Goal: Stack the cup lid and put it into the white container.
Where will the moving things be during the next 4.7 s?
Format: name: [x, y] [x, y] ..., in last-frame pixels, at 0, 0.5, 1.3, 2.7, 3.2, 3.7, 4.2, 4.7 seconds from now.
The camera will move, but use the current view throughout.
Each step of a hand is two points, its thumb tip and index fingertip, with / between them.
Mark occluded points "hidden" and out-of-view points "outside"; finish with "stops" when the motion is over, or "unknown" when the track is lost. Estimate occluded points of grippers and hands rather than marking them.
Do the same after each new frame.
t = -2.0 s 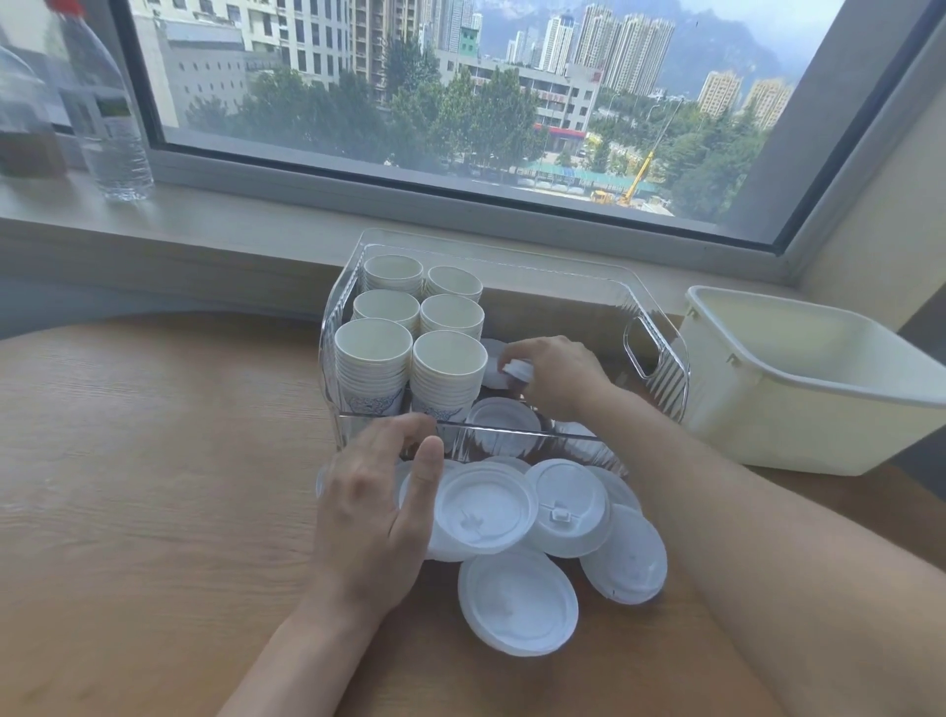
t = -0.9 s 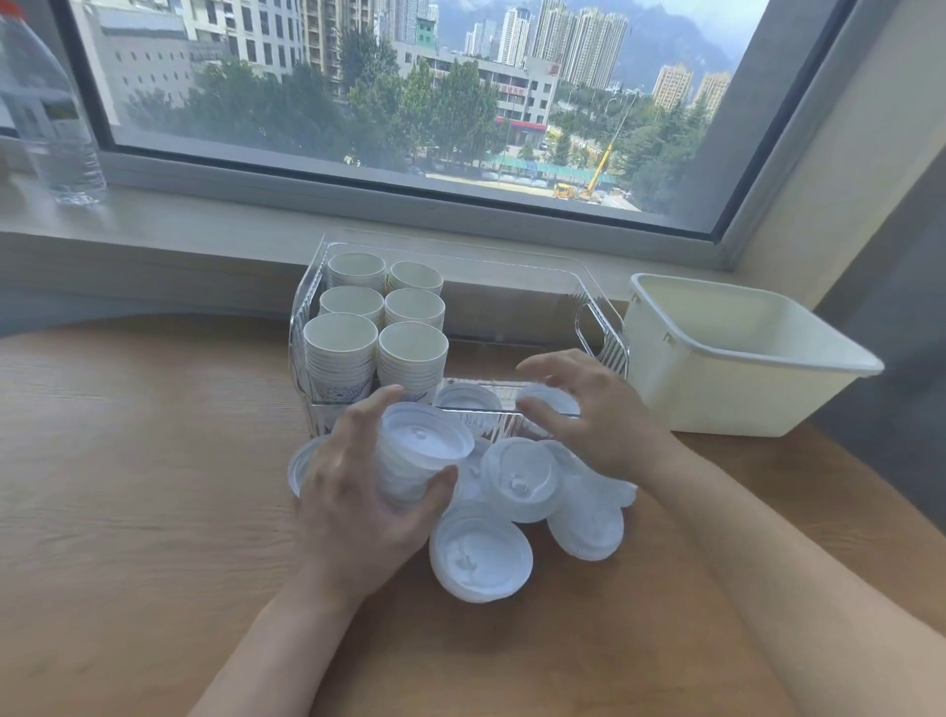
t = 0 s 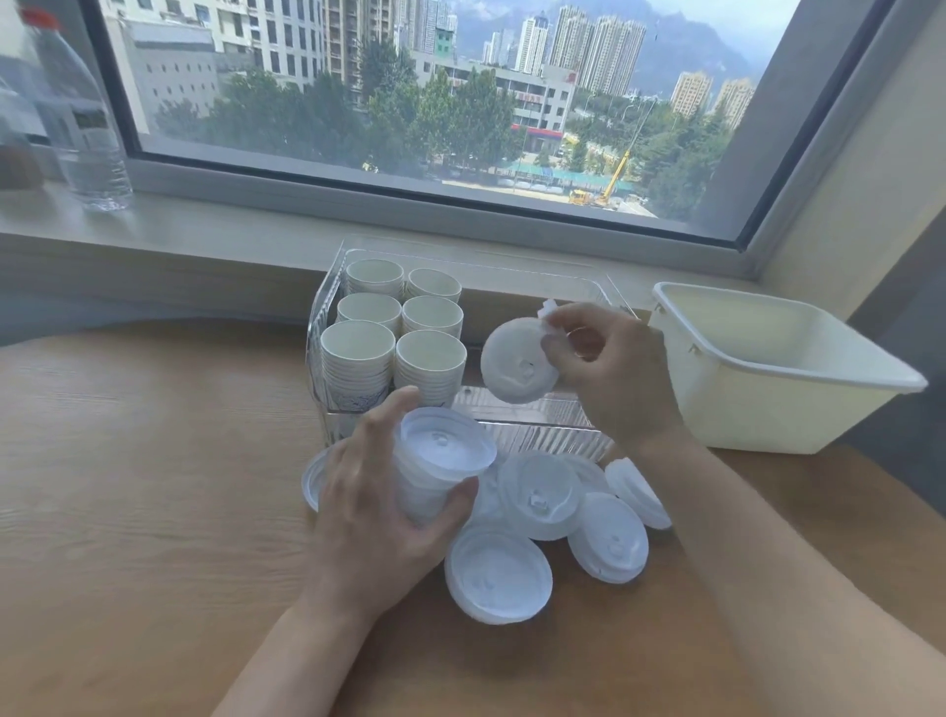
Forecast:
stack of white cup lids: [440, 455] [556, 547] outside outside outside outside outside outside
white cup lid: [520, 359] [661, 628] outside outside outside outside outside outside
left hand: [470, 481]/[413, 396] [577, 594]/[526, 472] outside outside outside outside outside outside
right hand: [548, 333]/[542, 323] [669, 580]/[659, 564] outside outside outside/[690, 701] outside outside outside

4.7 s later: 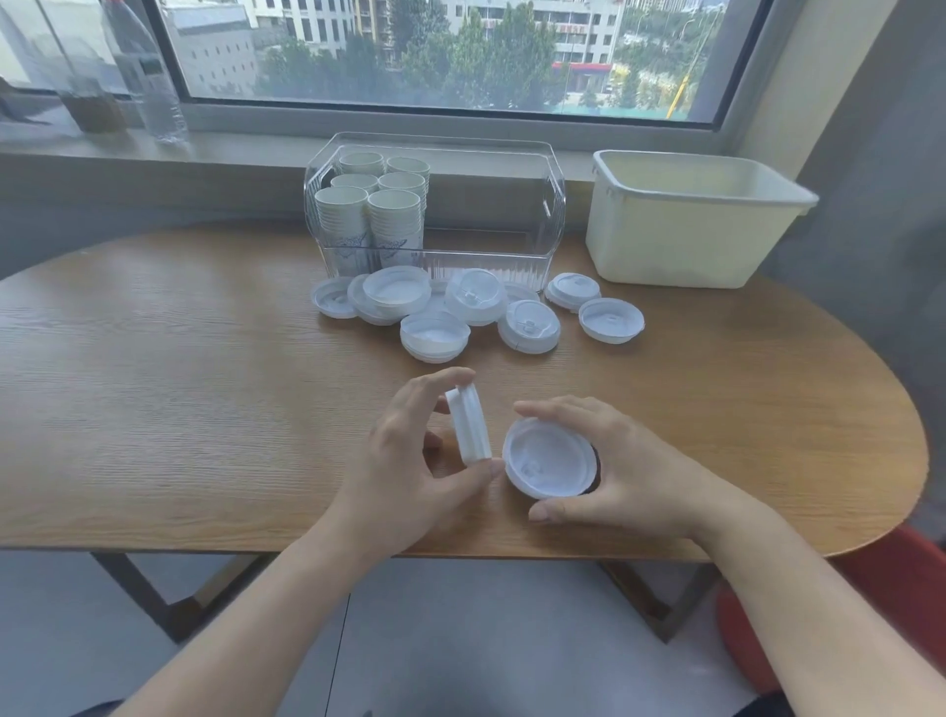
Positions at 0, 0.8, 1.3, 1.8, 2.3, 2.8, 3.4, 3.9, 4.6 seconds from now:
stack of white cup lids: [469, 423] [476, 424] [482, 430] [485, 428] [459, 415] [457, 416] [435, 405] [406, 386] [368, 391]
white cup lid: [548, 457] [517, 390] [501, 428] [496, 427] hidden hidden hidden hidden hidden
white cup lid: hidden [551, 433] [551, 433] [551, 433] [551, 433] [532, 413] [524, 392] [375, 360] hidden
left hand: [500, 468]/[475, 379] [511, 474]/[480, 371] [515, 484]/[492, 376] [521, 487]/[498, 365] [494, 475]/[469, 365] [490, 474]/[466, 366] [472, 452]/[440, 356] [449, 431]/[414, 338] [411, 431]/[376, 344]
right hand: [530, 519]/[515, 404] [517, 431]/[513, 349] [498, 483]/[494, 375] [492, 456]/[491, 375] [517, 480]/[530, 377] [522, 450]/[534, 386] [508, 416]/[530, 360] [432, 403]/[429, 353] [450, 360]/[452, 359]

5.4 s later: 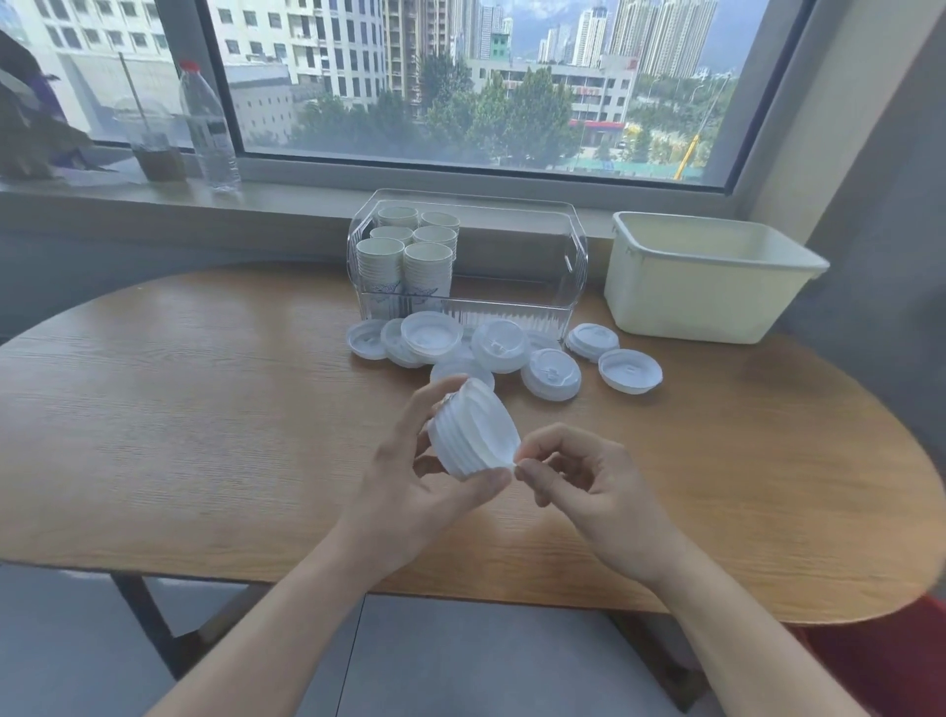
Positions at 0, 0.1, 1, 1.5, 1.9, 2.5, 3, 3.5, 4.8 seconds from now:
stack of white cup lids: [470, 430] [475, 436] [499, 464] [501, 462] [481, 461] [392, 427] [430, 441] [441, 451] [448, 433]
white cup lid: [489, 423] [495, 429] [521, 461] [522, 459] [499, 459] hidden hidden hidden hidden
white cup lid: [460, 373] [460, 373] [460, 373] [460, 373] [460, 373] [459, 381] [514, 425] [524, 425] [462, 425]
left hand: [509, 477]/[471, 379] [516, 483]/[479, 388] [533, 515]/[516, 420] [534, 516]/[512, 415] [515, 523]/[499, 399] [427, 463]/[395, 380] [462, 483]/[441, 391] [469, 490]/[454, 400] [479, 474]/[452, 385]
right hand: [518, 468]/[517, 470] [526, 477]/[522, 482] [529, 473]/[515, 453] [520, 492]/[523, 405] [500, 501]/[498, 404] [470, 436]/[468, 388] [505, 451]/[525, 425] [500, 443]/[526, 385] [499, 438]/[518, 372]

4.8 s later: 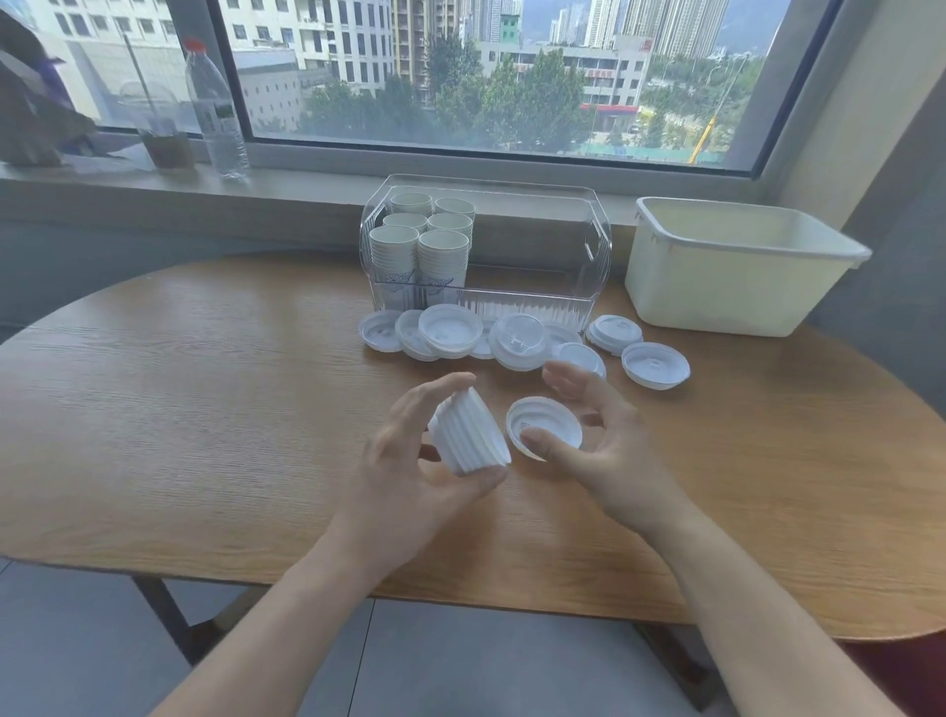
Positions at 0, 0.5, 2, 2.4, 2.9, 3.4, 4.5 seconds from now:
stack of white cup lids: [469, 432] [464, 437] [385, 396] [326, 340] stops
white cup lid: [544, 427] [539, 418] [397, 386] hidden hidden hidden hidden
white cup lid: [449, 328] [449, 328] [449, 328] [449, 328] [460, 338] [662, 541] [662, 541]
white cup lid: [578, 362] [578, 362] [578, 362] [578, 362] [578, 362] hidden [630, 440]
white cup lid: [414, 337] [414, 337] [414, 337] [414, 337] [414, 337] [439, 332] [538, 442]
white cup lid: [381, 331] [381, 331] [381, 331] [381, 331] [381, 331] [385, 321] [454, 403]
white cup lid: [520, 340] [520, 340] [520, 340] [520, 340] [520, 340] [539, 344] [562, 389]
left hand: [502, 476]/[474, 382] [501, 484]/[468, 391] [417, 431]/[381, 356] [356, 360]/[306, 316] [412, 363]/[395, 312] [449, 334]/[434, 311] [526, 453]/[512, 429]
right hand: [523, 438]/[542, 367] [518, 449]/[542, 371] [437, 422]/[442, 389] [462, 384]/[463, 332] [485, 380]/[487, 371] [543, 352]/[559, 324] [589, 433]/[595, 388]

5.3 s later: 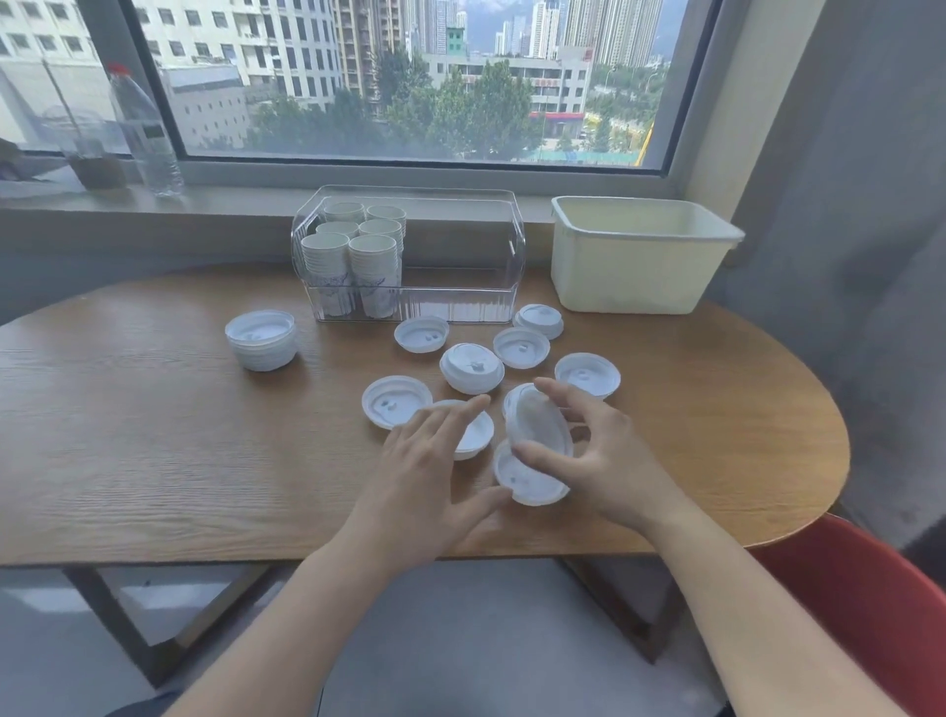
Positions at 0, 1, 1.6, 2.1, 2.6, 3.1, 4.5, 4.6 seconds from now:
white cup lid: [531, 476] [531, 476] [531, 476] [535, 459] [500, 418] [473, 429] hidden hidden
stack of white cup lids: [537, 424] [498, 433] [475, 441] [466, 443] [470, 437] [467, 436] [390, 430] [401, 424]
white cup lid: [466, 429] [466, 429] [466, 429] [466, 429] [466, 429] [466, 429] [395, 400] [382, 402]
left hand: [510, 487]/[484, 400] [522, 485]/[504, 382] [507, 482]/[493, 391] [494, 484]/[480, 394] [500, 475]/[478, 389] [490, 480]/[474, 387] [422, 468]/[403, 380] [425, 470]/[406, 380]
right hand: [514, 450]/[531, 380] [506, 466]/[497, 390] [510, 488]/[516, 403] [521, 489]/[519, 410] [513, 434]/[513, 373] [483, 470]/[479, 386] [438, 443]/[443, 371] [429, 454]/[434, 376]

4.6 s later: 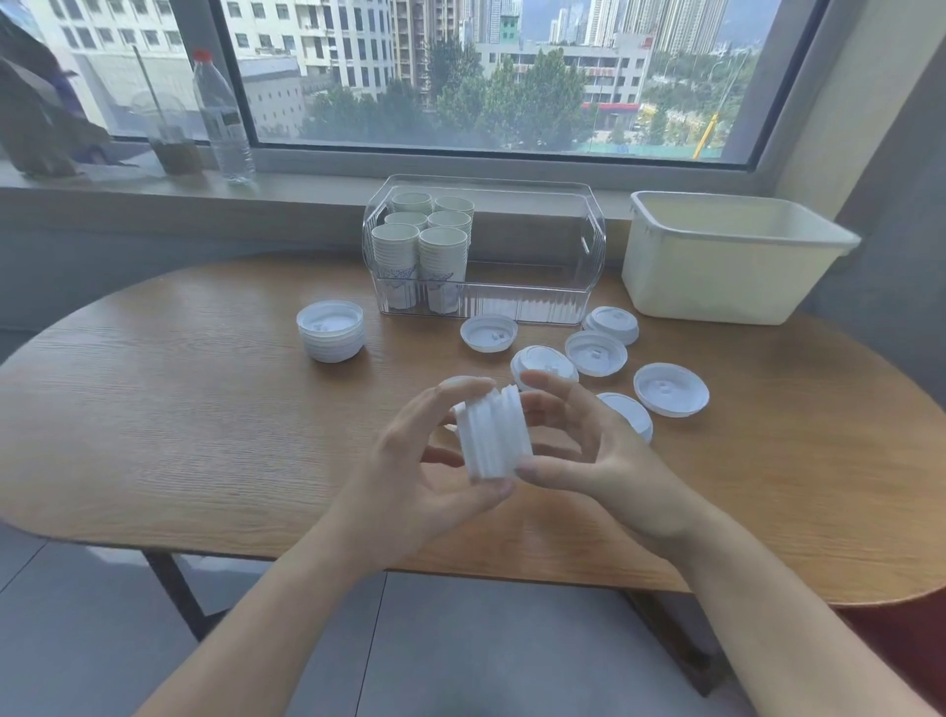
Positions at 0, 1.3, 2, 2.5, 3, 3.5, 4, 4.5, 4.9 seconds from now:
stack of white cup lids: [485, 435] [446, 421] [392, 419] [417, 412] [489, 423] [546, 439] stops
white cup lid: [627, 417] [627, 417] [627, 417] [627, 417] [627, 417] [622, 419] [618, 420] [615, 450] [588, 426]
white cup lid: [513, 427] [459, 414] hidden hidden hidden hidden hidden hidden hidden
white cup lid: [475, 401] [475, 401] [463, 403] [450, 392] [510, 419] [565, 436] hidden hidden hidden
left hand: [510, 486]/[494, 387] [480, 467]/[451, 369] [423, 455]/[402, 371] [451, 450]/[428, 363] [511, 472]/[502, 371] [571, 488]/[568, 382] [576, 486]/[571, 395] [567, 482]/[561, 394] [578, 485]/[563, 393]
right hand: [516, 470]/[518, 384] [479, 436]/[477, 445] [434, 429]/[462, 370] [455, 406]/[471, 366] [515, 454]/[516, 386] [571, 475]/[570, 396] [605, 447]/[602, 396] [599, 481]/[605, 395] [592, 458]/[606, 356]

